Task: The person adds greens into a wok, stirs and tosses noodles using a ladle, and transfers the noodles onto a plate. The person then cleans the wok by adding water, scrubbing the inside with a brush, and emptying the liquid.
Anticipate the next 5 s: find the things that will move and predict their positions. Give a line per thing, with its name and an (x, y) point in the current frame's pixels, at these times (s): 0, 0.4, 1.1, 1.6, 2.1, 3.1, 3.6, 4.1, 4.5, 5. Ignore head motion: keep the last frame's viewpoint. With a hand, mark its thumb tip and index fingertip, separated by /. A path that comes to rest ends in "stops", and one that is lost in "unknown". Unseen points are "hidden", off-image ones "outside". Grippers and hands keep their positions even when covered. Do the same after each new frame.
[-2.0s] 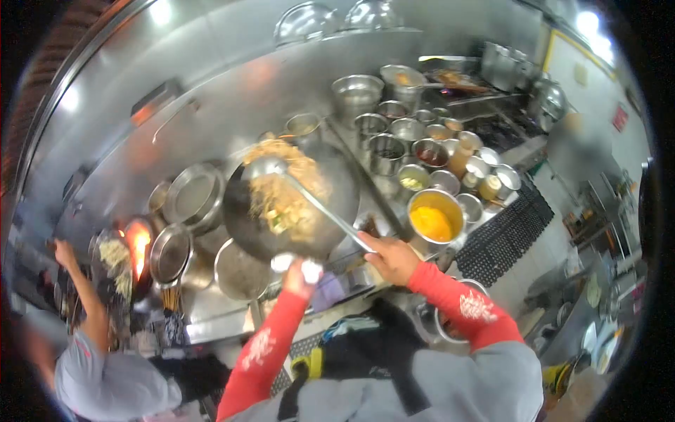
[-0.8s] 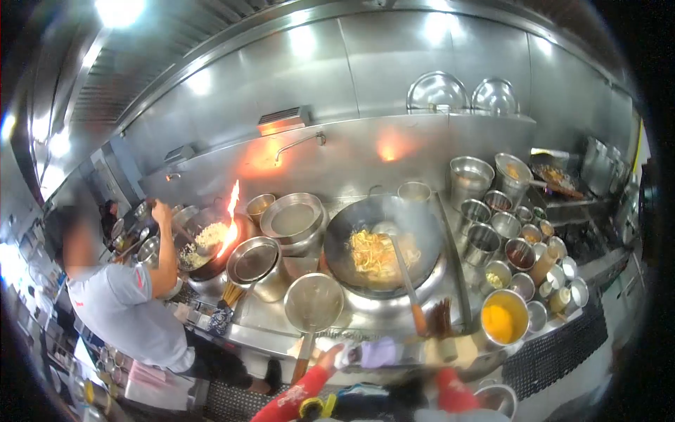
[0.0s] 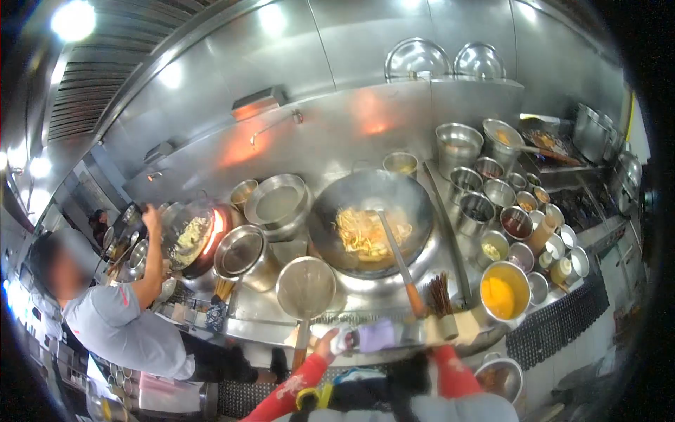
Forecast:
right hand: (426, 352)/(433, 354) (424, 353)/(431, 354) (423, 353)/(431, 353) (432, 366)/(434, 367) (436, 372)/(439, 373) (427, 371)/(431, 371) (377, 350)/(374, 337) (388, 348)/(389, 340) (381, 356)/(376, 341) (380, 356)/(376, 341)

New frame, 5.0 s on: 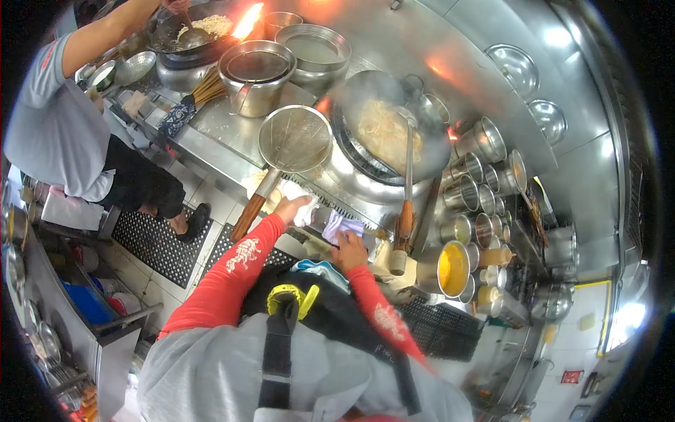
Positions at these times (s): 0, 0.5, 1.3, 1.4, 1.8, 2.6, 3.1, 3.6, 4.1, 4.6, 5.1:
white cloth: (304, 209) (304, 209) (304, 209) (304, 209) (309, 204) (371, 242) (367, 253) (362, 250) (353, 230) (371, 218) (369, 231)
left hand: (309, 198)/(314, 202) (309, 198)/(313, 201) (309, 198)/(313, 202) (309, 198)/(313, 202) (316, 199)/(324, 199) (363, 267)/(368, 218) (336, 213)/(365, 225) (345, 227)/(356, 220) (348, 229)/(358, 197) (357, 246)/(367, 206) (365, 233)/(361, 224)
right hand: (334, 250)/(339, 233) (334, 249)/(339, 233) (334, 248)/(339, 232) (334, 248)/(339, 232) (335, 249)/(340, 233) (363, 263)/(387, 233) (385, 253)/(393, 230) (383, 250)/(391, 229) (377, 241)/(388, 225) (367, 236)/(367, 218) (370, 240)/(362, 231)

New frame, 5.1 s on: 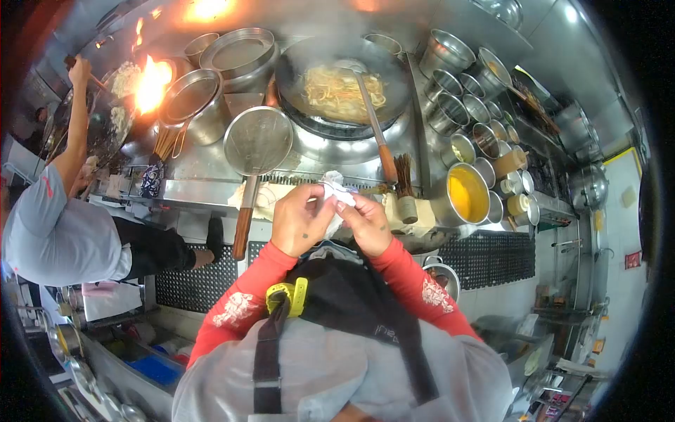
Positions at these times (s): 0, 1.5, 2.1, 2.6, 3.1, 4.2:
white cloth: (335, 197) (328, 215) (323, 200) (313, 198) (327, 191) (310, 189)
left hand: (330, 201)/(324, 194) (325, 199)/(330, 200) (322, 208)/(324, 192) (288, 184)/(298, 166) (296, 163)/(298, 157) (295, 163)/(304, 158)
right hand: (339, 205)/(330, 200) (338, 213)/(334, 196) (338, 211)/(340, 195) (344, 232)/(347, 208) (370, 187)/(367, 179) (354, 198)/(327, 203)

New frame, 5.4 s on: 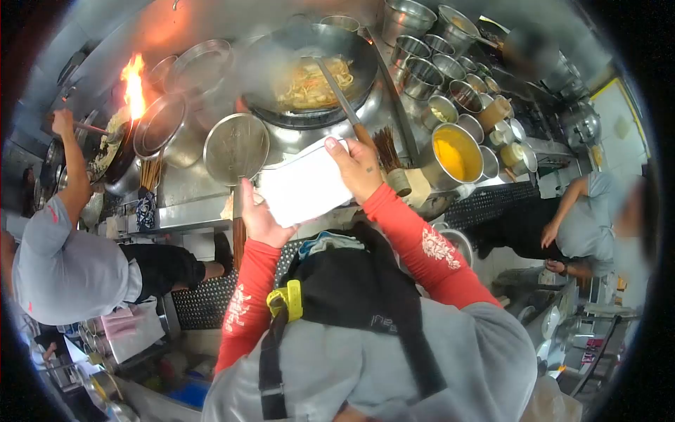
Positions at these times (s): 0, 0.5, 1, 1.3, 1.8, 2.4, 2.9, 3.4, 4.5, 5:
large black wok: (306, 71) (306, 71) (306, 71) (306, 71) (306, 71) (305, 69) (307, 72) (311, 89) (312, 89) (311, 79)
metal ladle with wooden handle: (343, 101) (343, 101) (343, 101) (343, 101) (354, 88) (359, 67) (358, 91) (357, 87) (350, 85) (360, 94)
white cloth: (306, 184) (339, 187) (358, 201) (320, 196) (299, 118) (304, 115) (308, 117) (318, 161) (315, 166) (317, 149)
stir-fried noodles: (312, 83) (312, 83) (312, 83) (312, 83) (312, 83) (308, 79) (313, 93) (307, 62) (310, 65) (308, 71)
left hand: (248, 179)/(286, 167) (308, 197)/(317, 188) (351, 213)/(365, 192) (303, 170)/(322, 169) (279, 102)/(305, 105) (306, 96)/(313, 104) (309, 106)/(313, 107) (318, 142)/(326, 143) (318, 147)/(323, 148) (319, 135)/(324, 137)
right hand: (330, 142)/(326, 156) (362, 193)/(360, 164) (364, 203)/(355, 179) (335, 163)/(322, 166) (362, 126)/(365, 106) (370, 100)/(370, 82) (408, 151)/(397, 119) (406, 138)/(392, 106) (397, 134)/(387, 106) (411, 142)/(399, 115)

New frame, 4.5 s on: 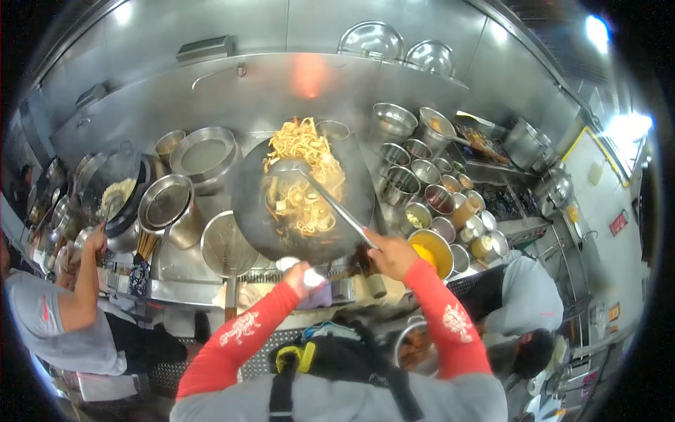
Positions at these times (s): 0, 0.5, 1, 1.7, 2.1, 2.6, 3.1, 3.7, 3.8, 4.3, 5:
large black wok: (304, 198) (304, 189) (301, 190) (302, 197) (298, 180) (301, 182) (302, 196) stops
metal ladle with wooden handle: (337, 208) (345, 215) (369, 226) (363, 212) (355, 192) (320, 191) (359, 238) (330, 215) (329, 205) (351, 230) (341, 216)
white cloth: (303, 272) (306, 257) (304, 235) (303, 265) (299, 228) (298, 228) (303, 246) (304, 237) (304, 258) (301, 236) (302, 255)
stir-fried noodles: (304, 175) (302, 180) (296, 196) (299, 177) (298, 185) (298, 188) (301, 198) (306, 194) (307, 180) (300, 195) (303, 186)
left hand: (307, 256)/(311, 256) (308, 246)/(313, 247) (302, 225)/(311, 227) (306, 248)/(310, 248) (301, 217)/(305, 219) (303, 217)/(308, 221) (303, 227)/(311, 232) (304, 230)/(312, 233) (306, 247)/(313, 248) (301, 226)/(308, 228) (304, 242)/(309, 244)
right hand: (374, 253)/(366, 229) (385, 257)/(376, 235) (414, 261)/(404, 240) (397, 267)/(393, 239) (354, 227)/(358, 211) (338, 218)/(335, 203) (400, 270)/(388, 245) (359, 242)/(348, 223) (358, 239)/(348, 219) (391, 262)/(376, 240) (384, 260)/(371, 235)

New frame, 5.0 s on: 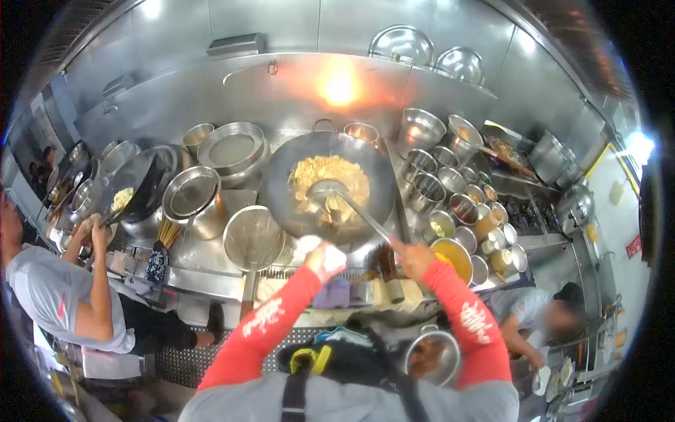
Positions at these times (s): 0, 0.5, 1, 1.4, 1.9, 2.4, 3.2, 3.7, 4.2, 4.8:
large black wok: (329, 193) (331, 198) (326, 188) (328, 199) (324, 196) (318, 198) (262, 332) outside outside outside
metal ladle with wooden handle: (367, 218) (363, 222) (411, 210) (384, 254) (373, 266) (367, 244) (349, 301) outside outside outside
white cloth: (325, 254) (330, 272) (311, 254) (306, 260) (305, 262) (313, 267) (326, 408) outside outside outside
stir-fried noodles: (330, 187) (330, 181) (325, 183) (338, 218) (332, 210) (319, 214) (271, 341) outside outside outside
left hand: (328, 242)/(333, 244) (334, 256)/(338, 257) (322, 255)/(320, 254) (312, 250)/(314, 253) (314, 250)/(316, 255) (322, 256)/(324, 260) (325, 401)/(320, 396) outside outside outside
right hand: (405, 266)/(395, 240) (394, 262)/(389, 231) (414, 228)/(419, 236) (402, 259)/(392, 263) (361, 321)/(365, 321) (401, 246)/(387, 256) (363, 303)/(364, 300) outside outside outside

